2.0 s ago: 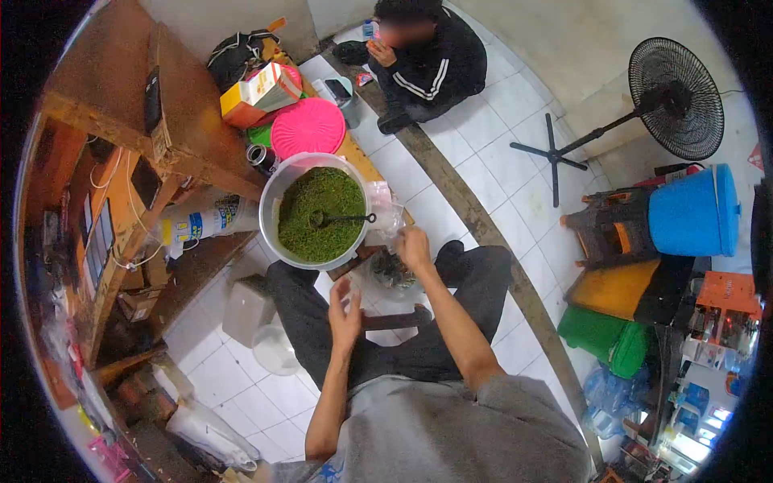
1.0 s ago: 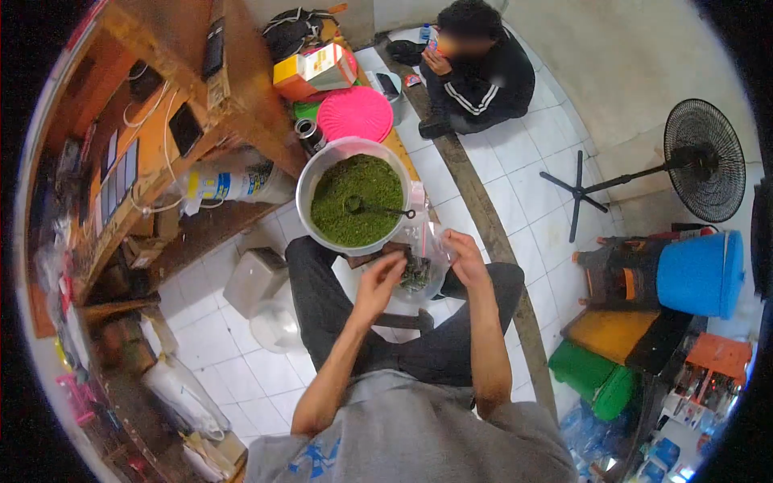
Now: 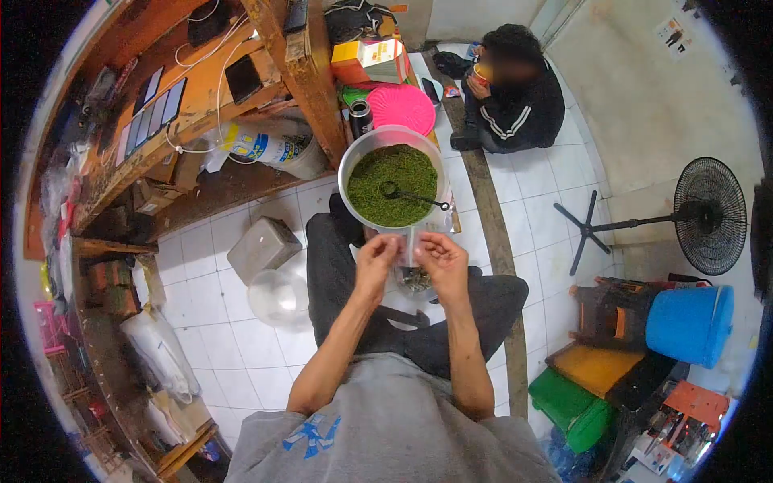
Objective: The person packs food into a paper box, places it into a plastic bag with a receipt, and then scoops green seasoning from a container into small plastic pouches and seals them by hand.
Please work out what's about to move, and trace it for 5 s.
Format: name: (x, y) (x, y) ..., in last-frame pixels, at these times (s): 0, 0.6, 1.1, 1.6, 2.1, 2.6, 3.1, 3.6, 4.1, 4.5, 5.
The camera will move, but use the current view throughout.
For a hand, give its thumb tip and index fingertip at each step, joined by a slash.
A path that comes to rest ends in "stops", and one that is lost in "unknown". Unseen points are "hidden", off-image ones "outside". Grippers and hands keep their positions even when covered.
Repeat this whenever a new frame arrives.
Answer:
black measuring spoon: (412, 197) (412, 197) (412, 197) (412, 197) (412, 197) (405, 194) (402, 199) (401, 213) (408, 188) (416, 176) hidden
small clear plastic pouch: (408, 248) (409, 226) (391, 253) (378, 226) (378, 241) (358, 233) (316, 239) (323, 237) (343, 187) (383, 169) (382, 175)
left hand: (393, 239)/(399, 241) (399, 238)/(398, 234) (386, 238)/(390, 242) (374, 227)/(367, 229) (369, 237)/(357, 200) (369, 246)/(355, 213) (333, 248)/(315, 224) (337, 246)/(318, 219) (355, 197)/(338, 173) (391, 180)/(373, 157) (389, 181)/(377, 162)
right hand: (419, 249)/(419, 237) (405, 242)/(408, 238) (398, 231)/(393, 235) (399, 227)/(402, 221) (401, 246)/(397, 233) (419, 195)/(421, 194) (420, 200)/(411, 193) (404, 215)/(407, 212) (415, 196)/(412, 192) (428, 192)/(424, 179) (398, 176)/(399, 163)

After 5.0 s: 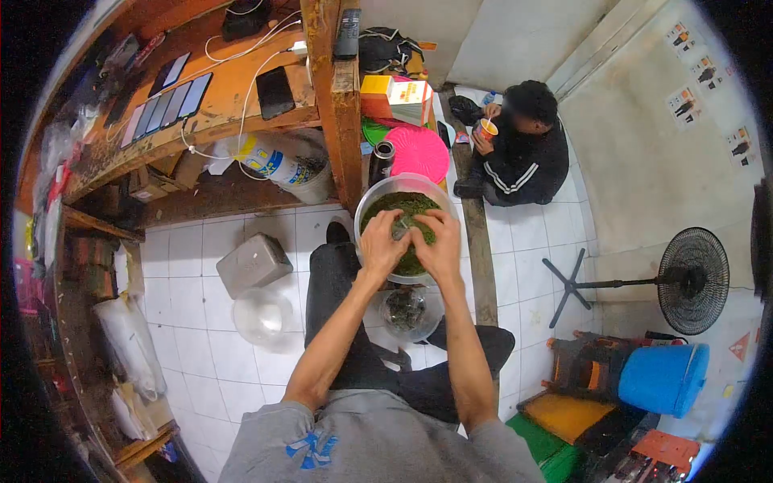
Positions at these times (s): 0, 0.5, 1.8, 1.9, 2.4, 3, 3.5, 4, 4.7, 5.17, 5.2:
small clear plastic pouch: (403, 227) (403, 232) (423, 249) (425, 251) (429, 262) hidden hidden hidden hidden hidden hidden
small clear plastic pouch: hidden hidden hidden hidden hidden hidden (422, 298) (413, 304) (403, 306) stops
left hand: (408, 233)/(399, 212) (370, 252)/(361, 237) (412, 233)/(414, 231) (412, 233)/(414, 234) (422, 250)/(420, 249) (414, 302)/(412, 291) (414, 290)/(416, 279) (404, 306)/(401, 290) (405, 308)/(399, 292) (400, 310)/(395, 291) (398, 309)/(394, 291)
right hand: (420, 231)/(423, 218) (412, 214)/(417, 210) (440, 246)/(445, 237) (440, 249)/(447, 238) (437, 260)/(452, 242) (437, 317)/(445, 308) (424, 309)/(432, 290) (421, 311)/(440, 286) (411, 313)/(413, 297) (415, 309)/(415, 299) (416, 309)/(417, 299)

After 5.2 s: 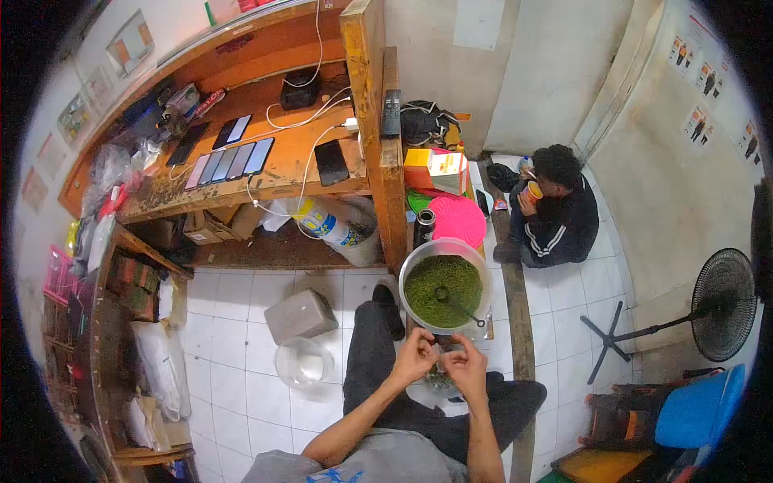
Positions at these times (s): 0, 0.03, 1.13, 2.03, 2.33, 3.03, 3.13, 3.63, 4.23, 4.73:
black measuring spoon: (458, 307) (458, 307) (458, 307) (465, 300) (457, 304) (462, 295) (474, 296) (477, 288) (464, 298) (453, 305)
small clear plastic pouch: (437, 349) (437, 349) (431, 347) (388, 328) (385, 327) (420, 281) (433, 277) (442, 278) (440, 281) (447, 325)
left hand: (436, 354)/(431, 338) (434, 354)/(430, 338) (436, 357)/(440, 329) (399, 341)/(387, 312) (396, 342)/(384, 312) (428, 296)/(417, 268) (439, 289)/(428, 264) (448, 287)/(438, 265) (438, 292)/(417, 256) (438, 316)/(441, 313)
right hand: (448, 353)/(449, 344) (449, 352)/(450, 344) (446, 346)/(448, 334) (473, 304)/(473, 302) (462, 316)/(462, 313) (466, 305)/(465, 300) (472, 302)/(471, 296) (479, 306)/(482, 297) (451, 284)/(452, 279) (459, 326)/(462, 315)

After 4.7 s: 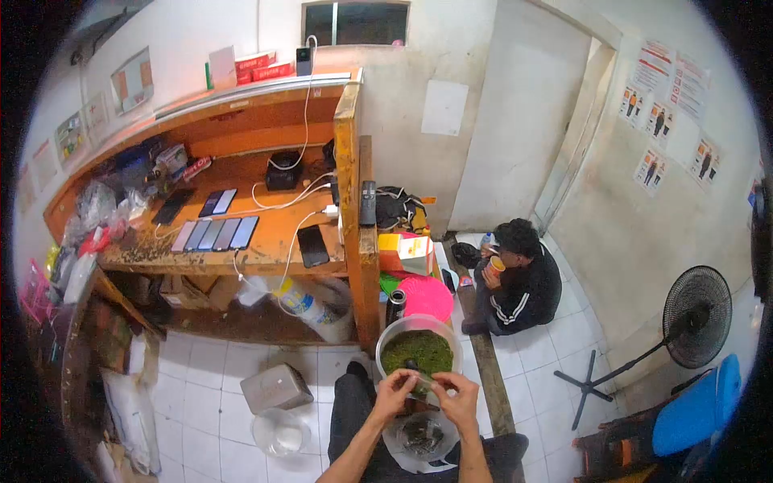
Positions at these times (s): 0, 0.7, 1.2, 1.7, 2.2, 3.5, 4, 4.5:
small clear plastic pouch: (424, 385) (444, 403) hidden hidden hidden hidden hidden hidden
left hand: (416, 378)/(418, 377) (437, 399)/(437, 398) (415, 413)/(414, 405) (339, 419)/(339, 418) (409, 383)/(405, 396) (246, 444)/(262, 453) unknown
right hand: (435, 385)/(437, 376) (450, 406)/(457, 396) (456, 429)/(459, 425) (466, 426)/(477, 416) (482, 456)/(493, 454) (471, 472)/(472, 479) unknown

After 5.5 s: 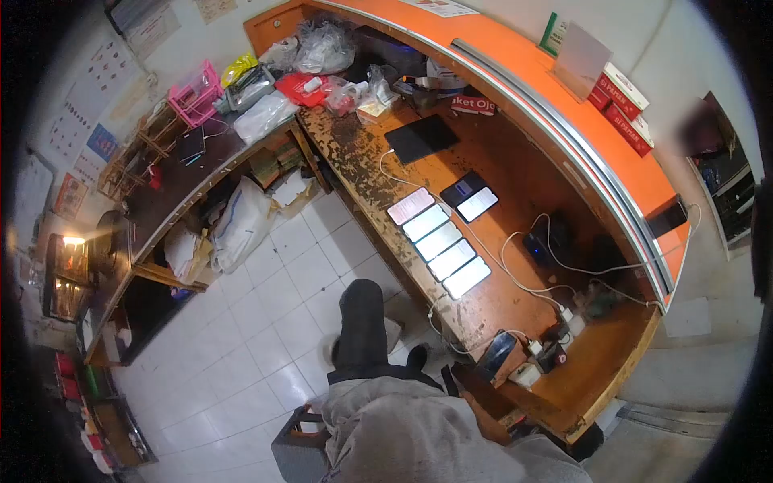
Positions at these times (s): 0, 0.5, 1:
left hand: (331, 419)/(332, 416) (288, 303)/(291, 301) (244, 203)/(248, 206)
right hand: (460, 384)/(461, 384) (414, 316)/(418, 319) (353, 215)/(353, 214)

